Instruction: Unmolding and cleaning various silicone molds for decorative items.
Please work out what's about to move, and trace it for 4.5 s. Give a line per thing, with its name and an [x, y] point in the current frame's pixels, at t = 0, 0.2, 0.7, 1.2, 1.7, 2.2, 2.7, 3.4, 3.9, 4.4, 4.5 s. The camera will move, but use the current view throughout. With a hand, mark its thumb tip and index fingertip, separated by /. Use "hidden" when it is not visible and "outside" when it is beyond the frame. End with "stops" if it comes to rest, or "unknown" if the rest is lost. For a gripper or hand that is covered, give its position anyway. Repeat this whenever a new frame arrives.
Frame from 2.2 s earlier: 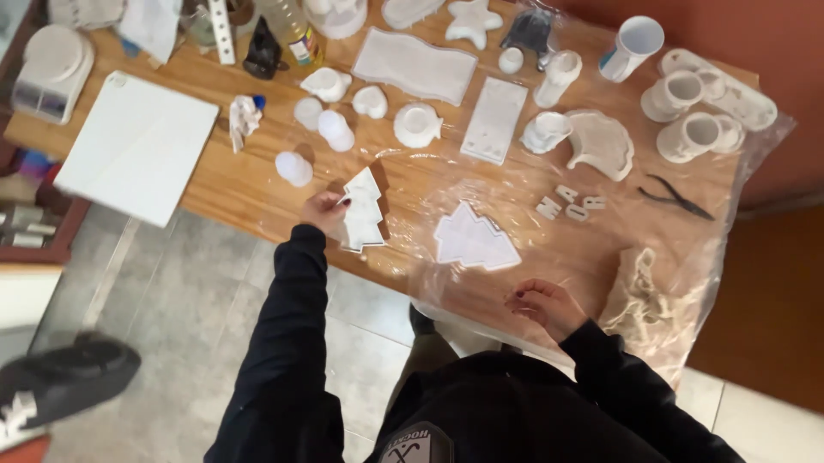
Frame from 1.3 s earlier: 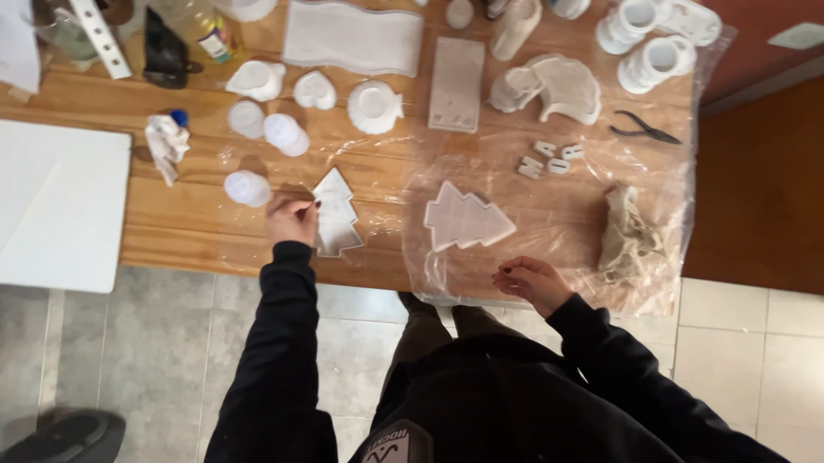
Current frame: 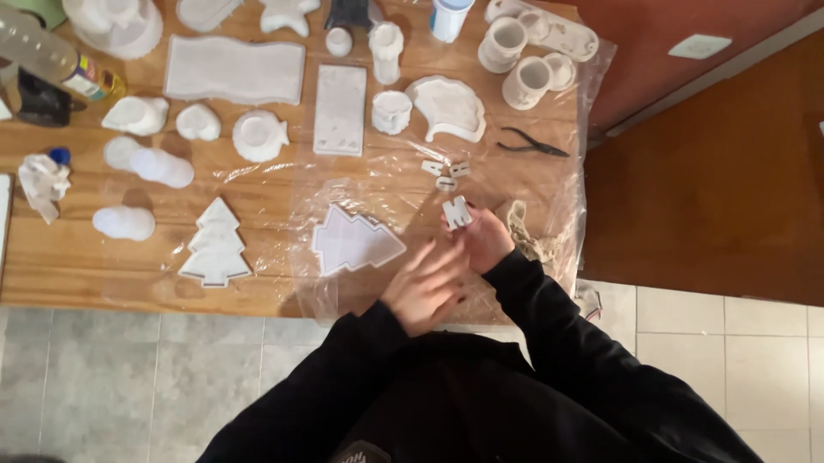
white plaster letter M: [457, 213] [452, 242] [378, 263] [341, 295] [285, 330] [267, 327] [253, 274] [228, 232] [230, 229] [234, 240] [231, 244]
white plaster letter A: [433, 168] [433, 168] [433, 168] [433, 170] [244, 230] [216, 240] [203, 246] [203, 246] [216, 245] [220, 260] [217, 264]
left hand: [453, 294]/[450, 270] [453, 265]/[442, 214] [384, 273]/[372, 246] [348, 303]/[338, 282] [279, 332]/[271, 320] [272, 334]/[263, 321] [260, 287]/[240, 267] [249, 324]/[240, 310] [217, 254]/[193, 231] [230, 267]/[192, 260] [226, 267]/[189, 261]
right hand: [479, 208]/[450, 209] [460, 228]/[440, 232] [437, 199]/[437, 193] [428, 175]/[440, 164] [246, 229]/[241, 222] [218, 237]/[214, 227] [251, 288]/[226, 270] [241, 235]/[215, 221] [238, 234]/[214, 222] [239, 236]/[211, 236] [240, 238]/[210, 242]

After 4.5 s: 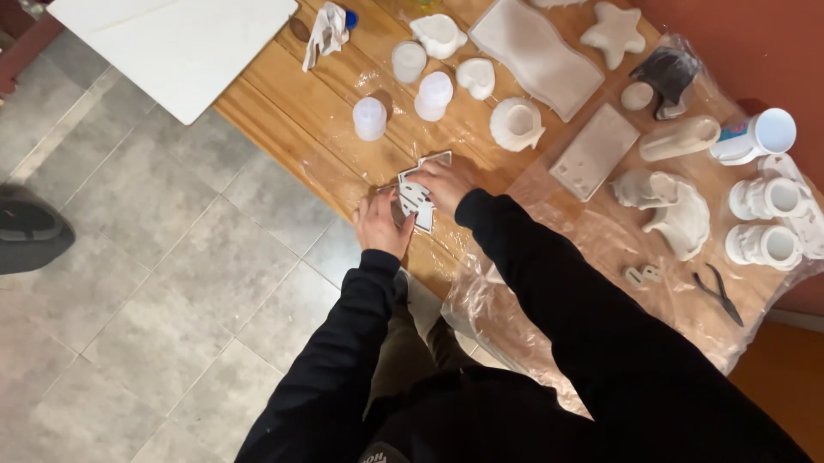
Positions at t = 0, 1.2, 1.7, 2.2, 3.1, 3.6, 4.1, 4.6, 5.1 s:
white plaster letter O: [633, 277] [646, 281] [581, 282] [503, 282] [433, 178] stops
white plaster letter R: [650, 273] [650, 273] [650, 273] [652, 284] [545, 273] [465, 182] [444, 161] [438, 165] [438, 165]
left hand: [415, 216]/[395, 190] [546, 329]/[557, 321] [581, 329]/[603, 314] [503, 293]/[502, 266] [447, 184]/[429, 164] [416, 229]/[399, 205] [373, 269]/[368, 250] [366, 271]/[363, 255] [399, 261]/[403, 256]
right hand: [431, 194]/[409, 181] [633, 283]/[640, 273] [612, 320]/[618, 298] [656, 285]/[648, 273] [553, 279]/[546, 270] [467, 197]/[468, 179] [447, 172]/[448, 161] [452, 164]/[451, 152] [606, 236]/[608, 232]

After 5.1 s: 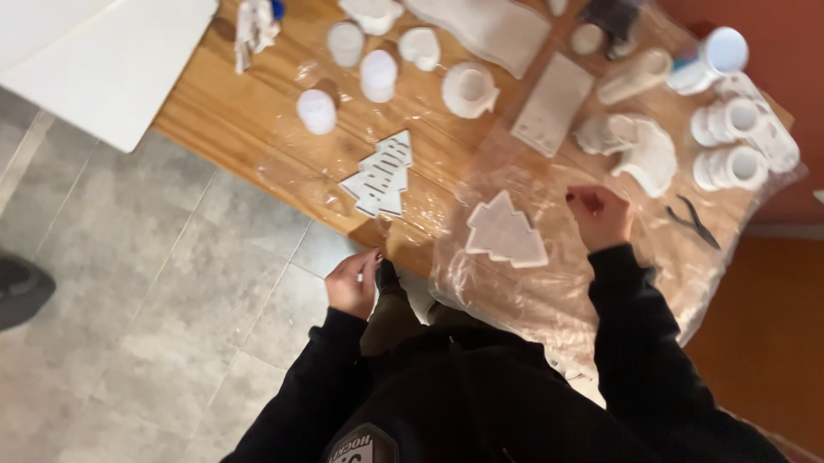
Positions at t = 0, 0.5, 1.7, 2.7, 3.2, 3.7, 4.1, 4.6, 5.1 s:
tree-shaped silicone mold: [505, 233] [505, 233] [577, 227] [590, 243] [583, 242] [599, 266] [586, 246] [569, 232] [621, 224]
crumpled beige rag: [639, 310] [639, 310] [639, 310] [639, 310] [639, 310] [639, 310] [613, 297] [656, 285] [587, 290]
left hand: [372, 258]/[375, 252] [577, 335]/[598, 292] [527, 210]/[524, 204] [562, 231]/[570, 215] [569, 237]/[576, 216] [594, 277]/[604, 216] [611, 266]/[579, 204] [587, 212]/[597, 188] [652, 215]/[656, 177]
right hand: [571, 195]/[573, 191] [666, 317]/[634, 297] [608, 264]/[607, 257] [567, 282]/[593, 239] [610, 274]/[590, 252] [617, 264]/[622, 248] [592, 298]/[641, 272] [697, 286]/[691, 271] [606, 263]/[606, 265]

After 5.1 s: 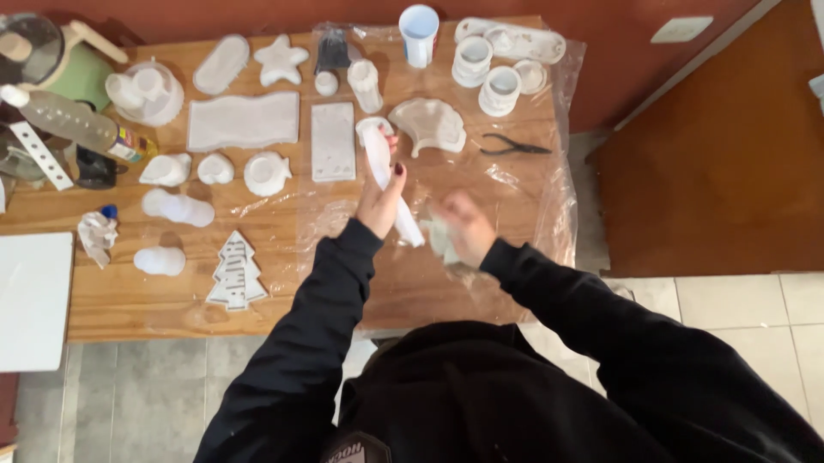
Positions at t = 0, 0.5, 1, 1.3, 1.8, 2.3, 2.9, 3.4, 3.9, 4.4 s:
tree-shaped silicone mold: [389, 184] [378, 172] [373, 179] [392, 173] [460, 208] [429, 193] [395, 216] [568, 235] outside outside
crumpled beige rag: [447, 240] [453, 224] [405, 201] [415, 204] [460, 265] [501, 239] stops
left hand: [400, 162]/[387, 133] [368, 151]/[365, 110] [374, 161]/[384, 138] [401, 161]/[399, 118] [472, 235]/[514, 213] [417, 214]/[383, 185] [371, 240]/[370, 232] [466, 283]/[480, 260] [446, 297]/[449, 287] [424, 319]/[422, 307]
right hand: [439, 211]/[445, 212] [447, 225]/[442, 212] [422, 201]/[403, 182] [419, 222]/[411, 191] [432, 243]/[422, 217] [440, 233]/[430, 218] [430, 242]/[429, 227] [596, 257]/[594, 251] outside [778, 178]/[774, 155]

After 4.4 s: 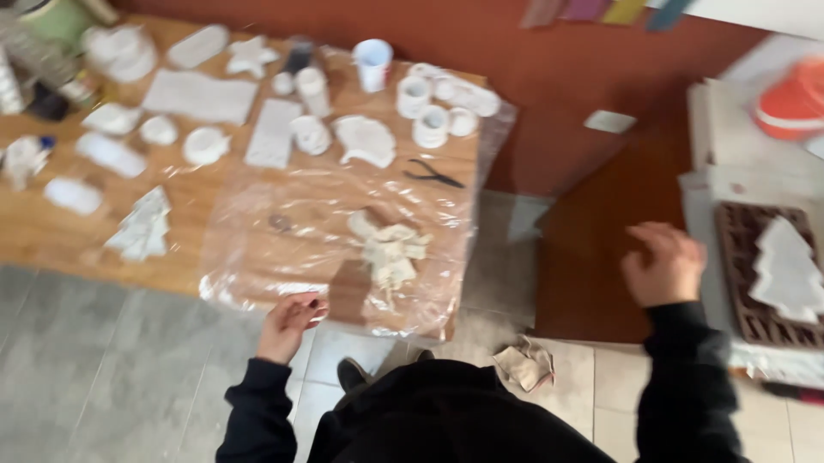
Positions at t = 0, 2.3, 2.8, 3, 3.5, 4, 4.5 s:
heart-shaped silicone mold: [158, 130] [158, 130] [171, 132] [165, 127] [164, 118] [183, 169] [178, 187]
right hand: [635, 257]/[633, 236] [194, 144]/[189, 113] [206, 144]/[203, 118] [199, 144]/[197, 115] [189, 129]/[203, 109] [243, 172]/[236, 166] [264, 207]/[262, 191]

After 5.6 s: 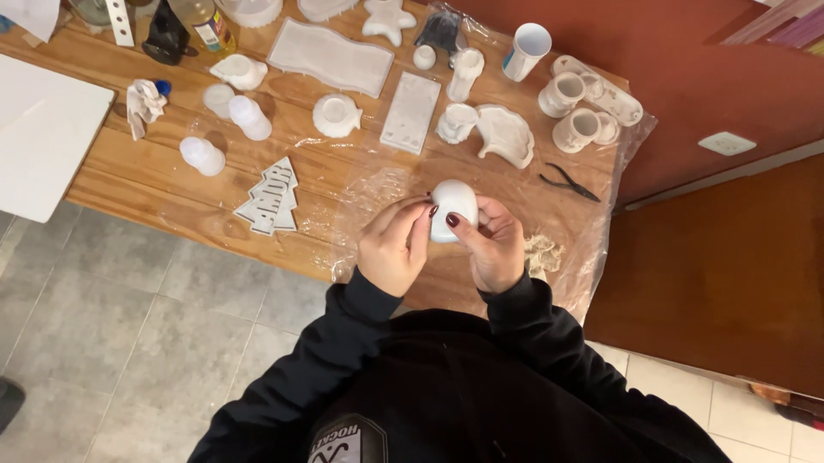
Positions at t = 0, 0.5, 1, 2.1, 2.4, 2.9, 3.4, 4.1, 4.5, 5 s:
left hand: [426, 212]/[427, 202] [427, 209]/[427, 194] [435, 216]/[438, 195] [414, 200]/[412, 191] [414, 200]/[411, 192] [433, 221]/[438, 199] [426, 210]/[430, 196] [446, 203]/[451, 175] [439, 200]/[438, 183] [429, 207]/[422, 205]
right hand: [456, 222]/[457, 199] [461, 220]/[460, 196] [455, 230]/[450, 205] [452, 212]/[449, 200] [450, 209]/[448, 195] [452, 232]/[445, 210] [447, 224]/[440, 201] stops

